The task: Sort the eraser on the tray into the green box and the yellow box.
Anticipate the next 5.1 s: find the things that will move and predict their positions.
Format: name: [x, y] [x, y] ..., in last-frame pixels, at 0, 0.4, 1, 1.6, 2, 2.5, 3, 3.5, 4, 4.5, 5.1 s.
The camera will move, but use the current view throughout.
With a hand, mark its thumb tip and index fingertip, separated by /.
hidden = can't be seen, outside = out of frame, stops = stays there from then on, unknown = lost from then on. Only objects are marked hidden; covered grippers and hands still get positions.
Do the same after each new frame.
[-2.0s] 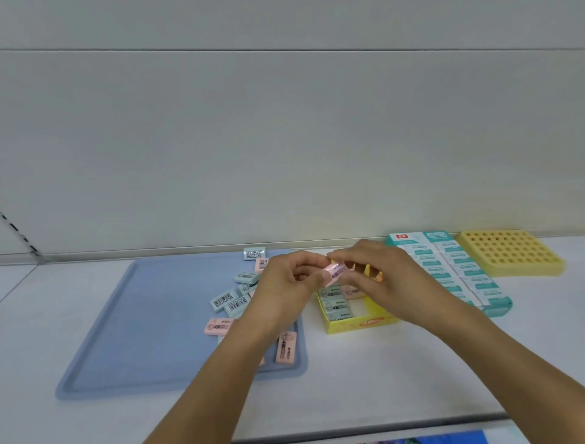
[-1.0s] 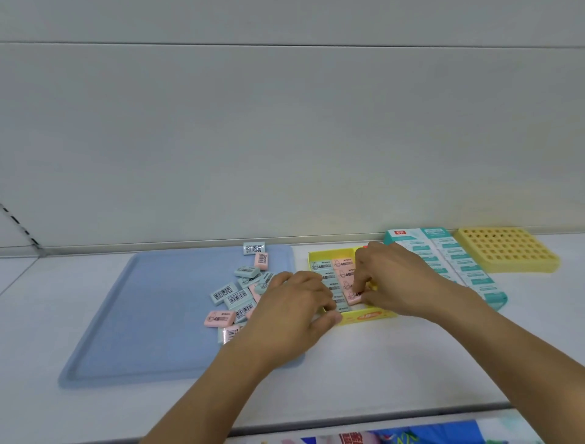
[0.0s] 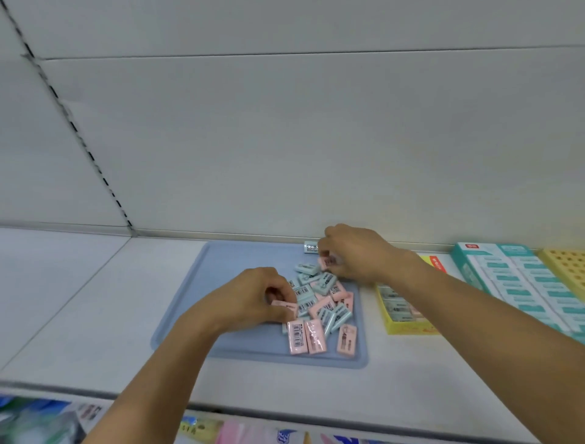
pink eraser: [327, 262] [357, 254] [400, 260] [435, 311] [426, 313] [427, 309] [428, 312] hidden hidden hidden hidden
pink eraser: [285, 308] [317, 273] [357, 260] hidden hidden hidden hidden [401, 283] [429, 306] stops
pale green eraser: [306, 269] [306, 269] [306, 269] [306, 269] [306, 269] [306, 269] [306, 269] [306, 269] [301, 266] [297, 262] [334, 256]
pale green eraser: [324, 283] [324, 283] [324, 283] [324, 283] [324, 283] [324, 283] [324, 283] [323, 283] [322, 282] [320, 282] [394, 269]
left hand: [295, 315]/[294, 304] [320, 254]/[331, 257] [391, 270]/[391, 251] [418, 330]/[411, 316] [406, 322]/[411, 315] [408, 324]/[421, 309] [408, 324]/[430, 315] [376, 223]/[406, 250] [352, 259]/[356, 251] [305, 264]/[305, 257] [336, 250]/[335, 239]
right hand: [323, 264]/[324, 255] [363, 254]/[357, 259] [404, 269]/[405, 250] [435, 303]/[425, 300] [430, 303]/[426, 309] [450, 318]/[418, 310] [446, 316]/[422, 314] [394, 293]/[386, 261] [409, 275]/[423, 281] [323, 279]/[316, 273] [392, 271]/[386, 262]

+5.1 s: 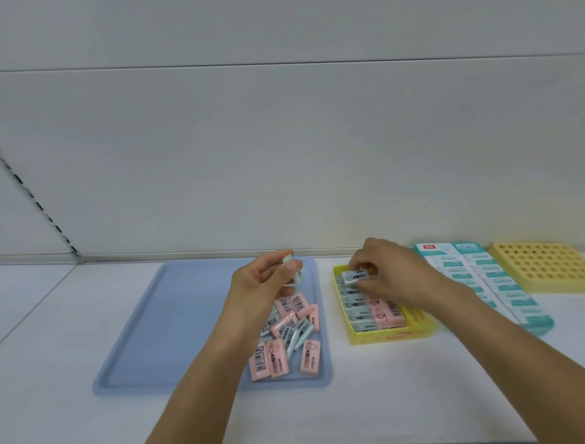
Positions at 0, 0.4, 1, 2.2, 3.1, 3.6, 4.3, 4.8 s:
pale green eraser: [292, 270] [307, 262] [332, 265] [348, 287] hidden hidden hidden hidden
pale green eraser: [247, 305] [247, 305] [247, 305] [247, 305] [244, 304] [286, 272] [328, 277] [370, 286]
pale green eraser: [272, 293] [272, 293] [272, 293] [272, 293] [272, 286] [356, 286] [352, 286] [349, 286]
left hand: [293, 264]/[293, 252] [302, 269]/[302, 250] [316, 256]/[324, 269] [364, 317]/[332, 256] [252, 303]/[246, 301] [283, 280]/[285, 270] [325, 282]/[335, 272] [336, 288]/[342, 270]
right hand: [353, 279]/[347, 270] [341, 268]/[337, 263] [332, 280]/[328, 258] [349, 281]/[352, 278] [275, 282]/[270, 275] [360, 292]/[350, 281] [335, 272]/[333, 268] [373, 296]/[367, 282]

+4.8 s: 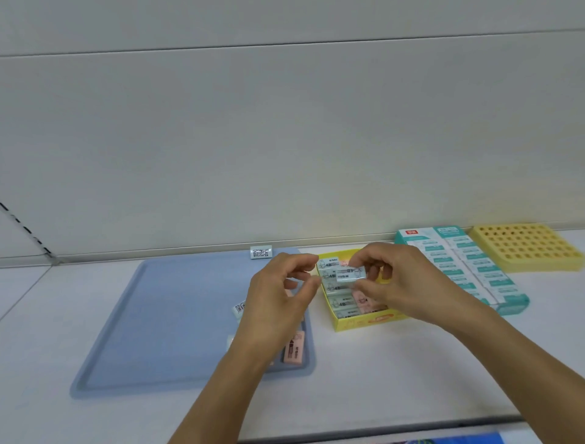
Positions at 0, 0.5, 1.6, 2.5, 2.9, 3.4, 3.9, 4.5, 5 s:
pale green eraser: [350, 274] [328, 261] hidden hidden hidden hidden hidden hidden hidden
pale green eraser: [243, 311] [243, 311] [243, 311] [266, 295] [276, 288] hidden hidden [316, 286] [324, 284]
pale green eraser: [287, 325] [287, 325] [287, 325] [297, 288] [338, 282] [347, 309] stops
left hand: [318, 277]/[323, 259] [330, 272]/[331, 250] [254, 293]/[256, 276] [255, 258]/[268, 277] [306, 278]/[311, 275] [346, 318]/[347, 291] [349, 326]/[348, 292] [316, 302]/[322, 259] [319, 280]/[327, 269]
right hand: [355, 284]/[350, 270] [339, 261]/[338, 268] [311, 292]/[307, 289] [307, 298]/[306, 284] [346, 284]/[347, 277] [357, 306]/[354, 308] [354, 312]/[338, 314] [335, 287]/[319, 264] [333, 282]/[332, 280]

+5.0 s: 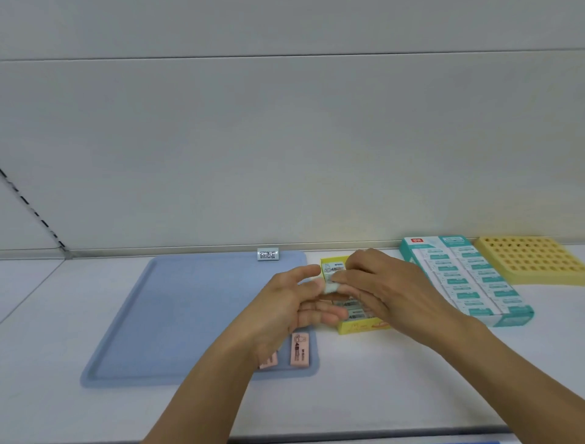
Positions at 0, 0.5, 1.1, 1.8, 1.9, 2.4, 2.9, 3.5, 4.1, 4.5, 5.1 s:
pale green eraser: [330, 287] [337, 273] [337, 268] [337, 268] [337, 268] [337, 268] [337, 268] [337, 268] hidden hidden hidden
pale green eraser: [268, 254] [271, 256] [271, 265] [307, 262] [310, 264] [302, 262] [319, 258] hidden hidden hidden [250, 275]
pink eraser: hidden hidden [359, 272] [360, 265] [351, 263] [347, 262] [354, 282] [360, 266] [356, 266] stops
left hand: [325, 282]/[333, 272] [268, 256]/[272, 242] [274, 269]/[267, 258] [334, 256]/[338, 271] [337, 251]/[341, 280] [334, 258]/[342, 264] [360, 262]/[340, 260] [336, 278]/[342, 263] [339, 282]/[344, 265] [340, 283]/[344, 268] [261, 266]/[272, 271]
right hand: [340, 284]/[338, 283] [340, 258]/[358, 275] [364, 264]/[358, 265] [366, 271]/[371, 267] [360, 268]/[364, 264] [350, 272]/[352, 263] [357, 291]/[342, 271] [363, 254]/[359, 251] [358, 257]/[354, 259] [352, 261]/[358, 272] [298, 294]/[293, 282]

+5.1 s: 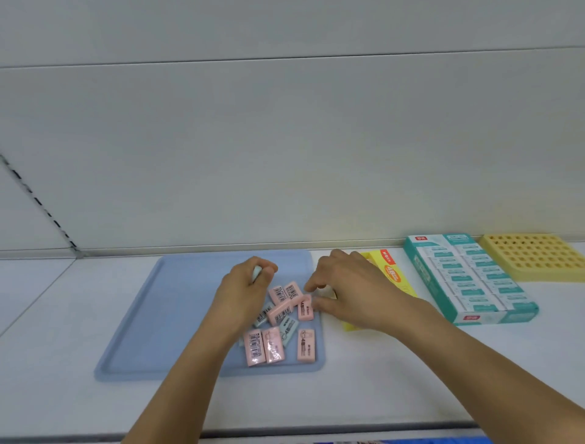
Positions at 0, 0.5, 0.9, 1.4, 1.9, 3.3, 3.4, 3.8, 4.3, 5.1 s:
pale green eraser: [257, 272] [247, 276] [272, 275] [345, 282] [332, 259] hidden hidden [343, 275] hidden hidden
pink eraser: [305, 308] [305, 308] [305, 308] [305, 308] [305, 308] [295, 306] [299, 291] [371, 249] [365, 274] [365, 277]
pink eraser: [293, 291] [293, 291] [293, 291] [293, 291] hidden [276, 301] [275, 303] [295, 275] [305, 272] [320, 267]
left hand: [267, 264]/[278, 268] [256, 271]/[265, 267] [252, 223]/[278, 238] [270, 280]/[272, 270] [338, 261]/[340, 243] [282, 288]/[282, 287] [282, 289]/[280, 292] [293, 264]/[306, 261] [345, 268]/[347, 261] [317, 258]/[334, 252]
right hand: [304, 290]/[299, 279] [287, 281]/[289, 274] [276, 274]/[277, 273] [354, 264]/[355, 281] [338, 249]/[330, 245] [290, 308]/[296, 295] [293, 295]/[296, 288] [368, 250]/[369, 238] [366, 266]/[363, 266] [356, 261]/[350, 256]

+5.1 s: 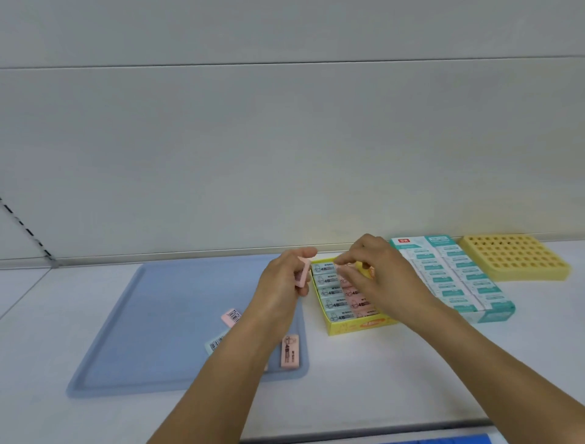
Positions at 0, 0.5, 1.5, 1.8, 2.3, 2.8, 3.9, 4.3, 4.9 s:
pink eraser: [303, 272] [317, 260] [352, 284] [349, 278] [353, 291] hidden hidden hidden hidden
pink eraser: [257, 353] [257, 353] [257, 353] [257, 353] [257, 353] [257, 353] [268, 287] [305, 280] [329, 278]
pink eraser: [238, 357] [238, 357] [238, 357] [238, 357] [238, 357] [238, 357] [235, 315] [256, 311] [291, 304]
left hand: [300, 263]/[318, 256] [307, 250]/[320, 253] [338, 295]/[338, 278] [337, 294]/[337, 279] [336, 294]/[335, 280] [258, 294]/[274, 279] [247, 283]/[263, 294] [286, 287]/[295, 281] [313, 269]/[326, 280]
right hand: [339, 265]/[333, 260] [319, 261]/[323, 261] [353, 276]/[355, 279] [352, 270]/[363, 279] [352, 290]/[351, 284] [306, 299]/[297, 288] [275, 294]/[278, 289] [310, 289]/[312, 266] [342, 261]/[345, 288]

